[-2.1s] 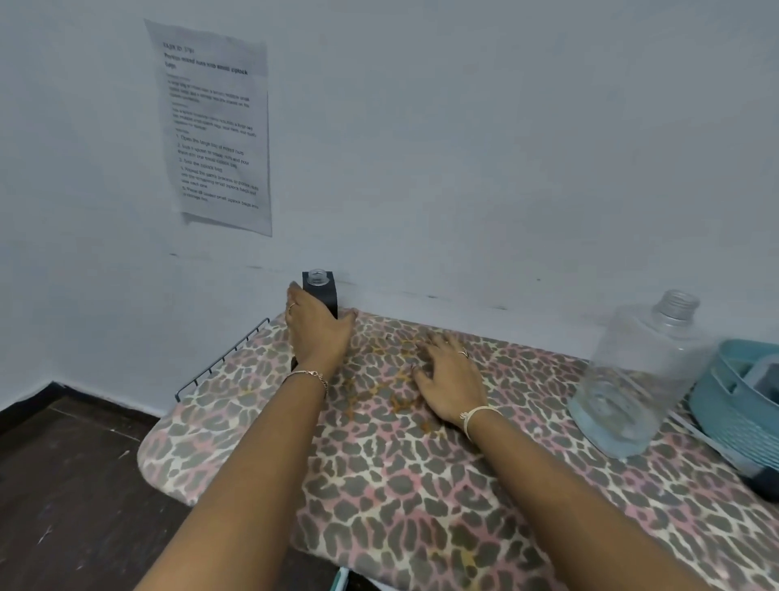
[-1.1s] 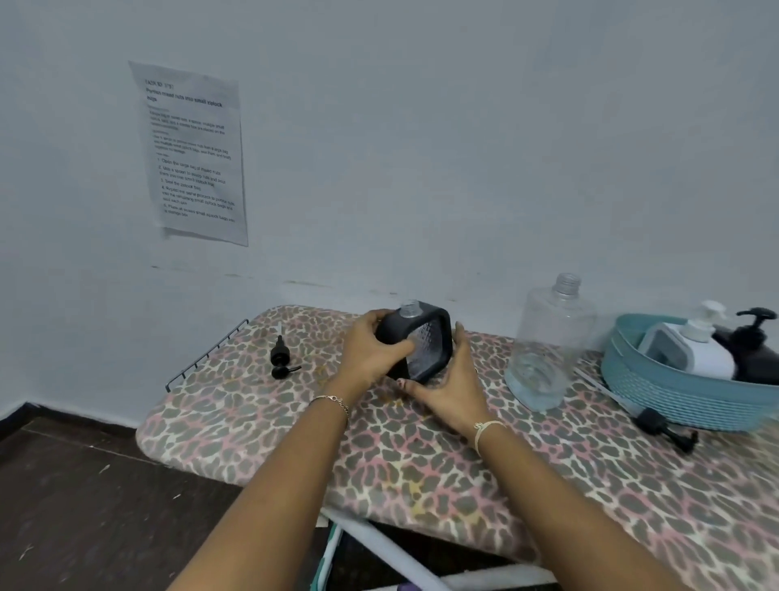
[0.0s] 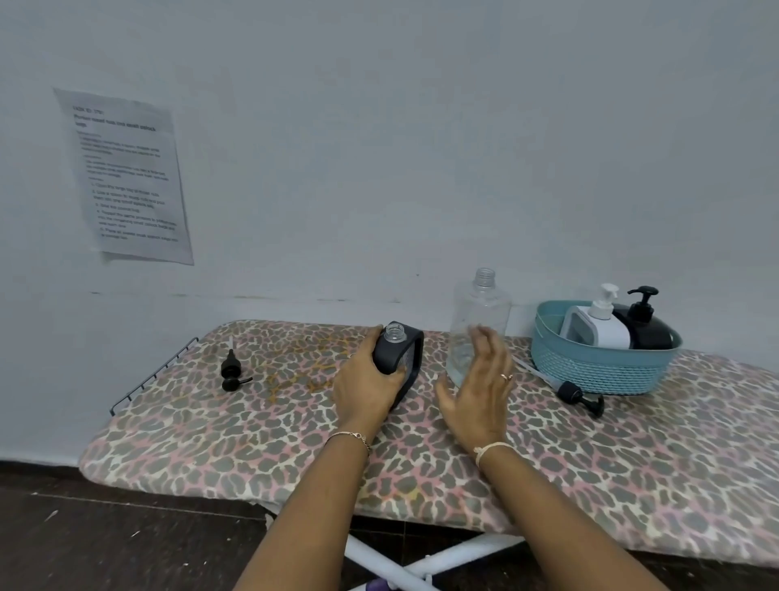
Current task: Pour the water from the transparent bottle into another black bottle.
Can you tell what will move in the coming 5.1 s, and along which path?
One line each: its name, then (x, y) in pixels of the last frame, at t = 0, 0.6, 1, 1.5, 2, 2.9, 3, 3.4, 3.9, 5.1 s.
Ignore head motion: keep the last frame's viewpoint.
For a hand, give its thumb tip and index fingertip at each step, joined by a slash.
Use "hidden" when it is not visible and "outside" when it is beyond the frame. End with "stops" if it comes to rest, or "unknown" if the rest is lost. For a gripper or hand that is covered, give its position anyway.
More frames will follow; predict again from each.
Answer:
transparent plastic bottle: (478, 327) (475, 332) (470, 323) (474, 326) (475, 325) (476, 313) (476, 314) (476, 312) stops
left hand: (404, 362)/(379, 322) (406, 360)/(380, 326) (407, 360)/(380, 328) (406, 359)/(379, 327) (407, 360)/(379, 330) (405, 360)/(380, 330) (406, 359)/(380, 330) (406, 362)/(379, 329) (407, 362)/(379, 327) (406, 404)/(378, 329)
right hand: (438, 376)/(475, 324) (451, 338)/(481, 321) (473, 347)/(470, 299) (488, 345)/(464, 292) (487, 342)/(459, 292) (494, 327)/(458, 284) stops

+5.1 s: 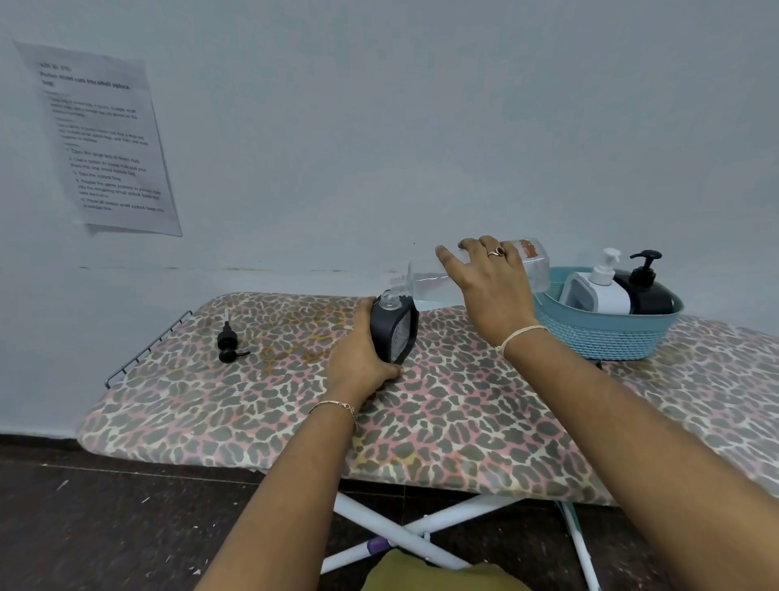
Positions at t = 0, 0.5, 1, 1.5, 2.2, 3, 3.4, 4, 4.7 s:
transparent plastic bottle: (472, 273) (473, 274) (471, 272) (471, 269) (470, 266) (468, 260) (467, 258) (466, 255) (461, 245)
right hand: (491, 288)/(453, 247) (492, 292)/(454, 252) (491, 290)/(452, 249) (491, 293)/(452, 250) (492, 285)/(450, 247) (485, 279)/(446, 242) (485, 280)/(444, 242) (481, 271)/(440, 238) (470, 251)/(435, 233)

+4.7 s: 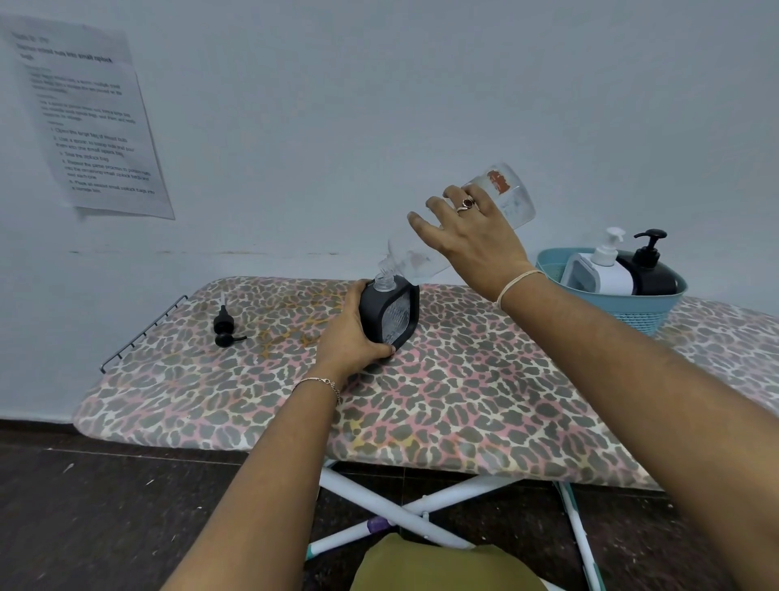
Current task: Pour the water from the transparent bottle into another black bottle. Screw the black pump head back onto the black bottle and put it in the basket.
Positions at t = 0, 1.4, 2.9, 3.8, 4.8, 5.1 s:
transparent plastic bottle: (460, 224) (464, 239) (477, 283) stops
left hand: (394, 350)/(368, 283) (394, 351)/(368, 283) (394, 348)/(369, 286) (391, 329)/(344, 285) (232, 321)/(205, 333) (228, 325)/(209, 327)
right hand: (469, 231)/(433, 212) (483, 252)/(440, 219) (454, 296)/(496, 278) (382, 329)/(451, 290) (346, 338)/(409, 300) (349, 340)/(409, 299)

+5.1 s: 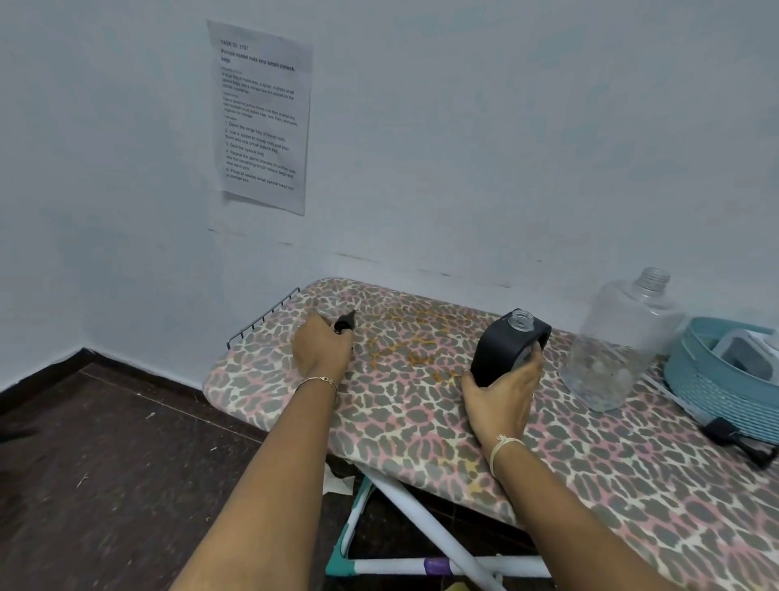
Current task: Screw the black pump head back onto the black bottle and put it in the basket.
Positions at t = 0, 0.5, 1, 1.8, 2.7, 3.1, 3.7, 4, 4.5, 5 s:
black square dispenser bottle: (508, 351) (509, 350) (511, 350) (510, 351) (509, 354) (510, 352) (513, 366) stops
black pump head with short tube: (342, 324) (379, 299) (455, 250) (529, 271) (524, 303) (526, 304) (522, 314) stops
left hand: (344, 328)/(326, 326) (365, 288)/(357, 281) (439, 225)/(431, 220) (539, 251)/(540, 240) (550, 318)/(522, 298) (542, 316)/(531, 304) (542, 323)/(507, 314) (544, 325)/(521, 315) (544, 325)/(522, 308) (534, 324)/(522, 316)
right hand: (464, 371)/(537, 343) (464, 372)/(538, 344) (468, 371)/(540, 347) (468, 371)/(539, 346) (467, 365)/(537, 343) (470, 360)/(537, 331) (517, 383)/(538, 352) (523, 391)/(549, 356) (524, 386)/(547, 359) (524, 385)/(541, 360)

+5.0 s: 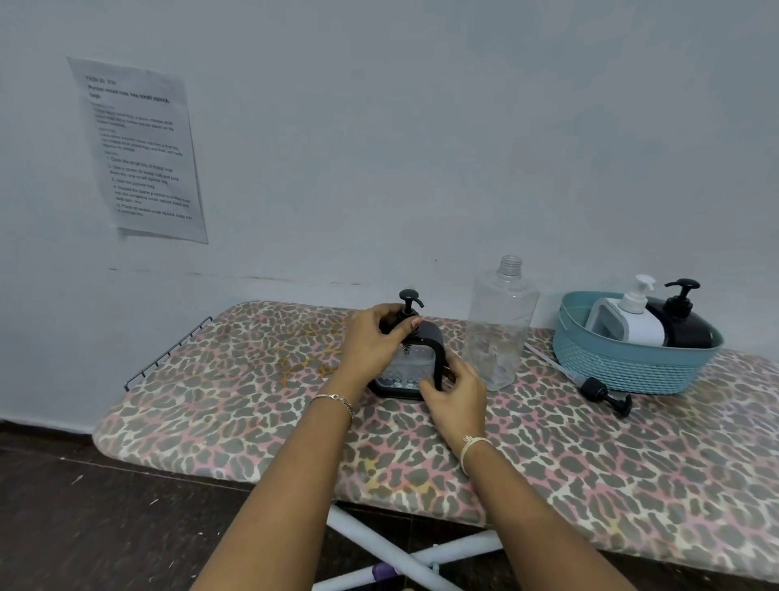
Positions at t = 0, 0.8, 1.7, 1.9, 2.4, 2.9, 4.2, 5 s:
black square dispenser bottle: (408, 359) (406, 362) (408, 362) (407, 362) (407, 363) (408, 363) (638, 326) (620, 301)
black pump head with short tube: (408, 311) (407, 311) (408, 311) (408, 311) (408, 312) (409, 313) (614, 266) (615, 249)
left hand: (418, 320)/(410, 314) (420, 321)/(410, 317) (423, 325)/(403, 324) (423, 325)/(405, 321) (424, 324)/(406, 320) (424, 327)/(404, 322) (646, 278)/(615, 267) (635, 259)/(615, 250)
right hand: (421, 378)/(436, 351) (423, 381)/(430, 354) (425, 381)/(429, 357) (426, 382)/(430, 356) (425, 381)/(429, 358) (407, 376)/(444, 335) (599, 327)/(642, 328) (678, 315)/(705, 301)

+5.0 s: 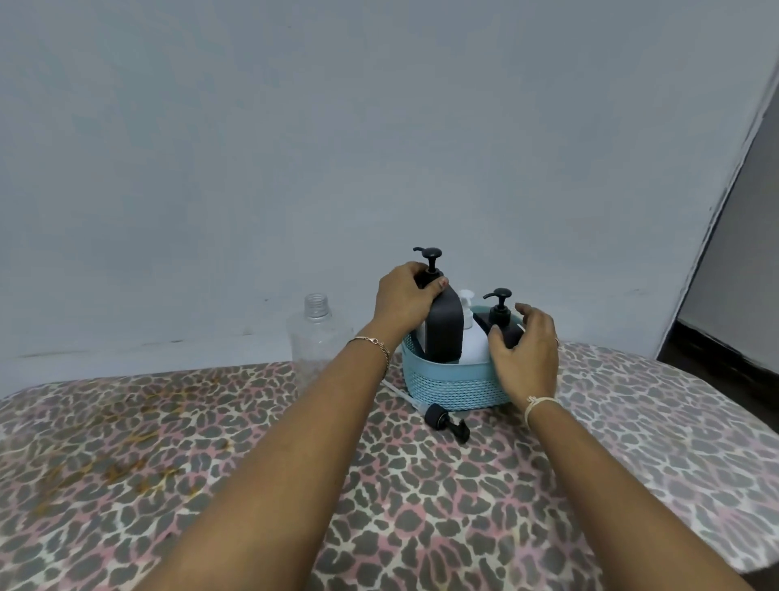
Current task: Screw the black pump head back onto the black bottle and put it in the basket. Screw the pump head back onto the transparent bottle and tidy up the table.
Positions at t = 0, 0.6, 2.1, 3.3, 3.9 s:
black square dispenser bottle: (439, 323) (442, 347) stops
black pump head with short tube: (431, 268) (435, 310) stops
black pump head with long tube: (437, 417) (437, 417) (437, 417) (430, 404) (456, 337)
left hand: (445, 278)/(432, 269) (448, 321)/(433, 308) (444, 339)/(406, 311) (418, 464)/(400, 429) (395, 439)/(392, 421)
right hand: (496, 326)/(517, 308) (489, 311)/(501, 309) (515, 319)/(526, 307) (436, 412)/(453, 405) (472, 327)/(484, 319)

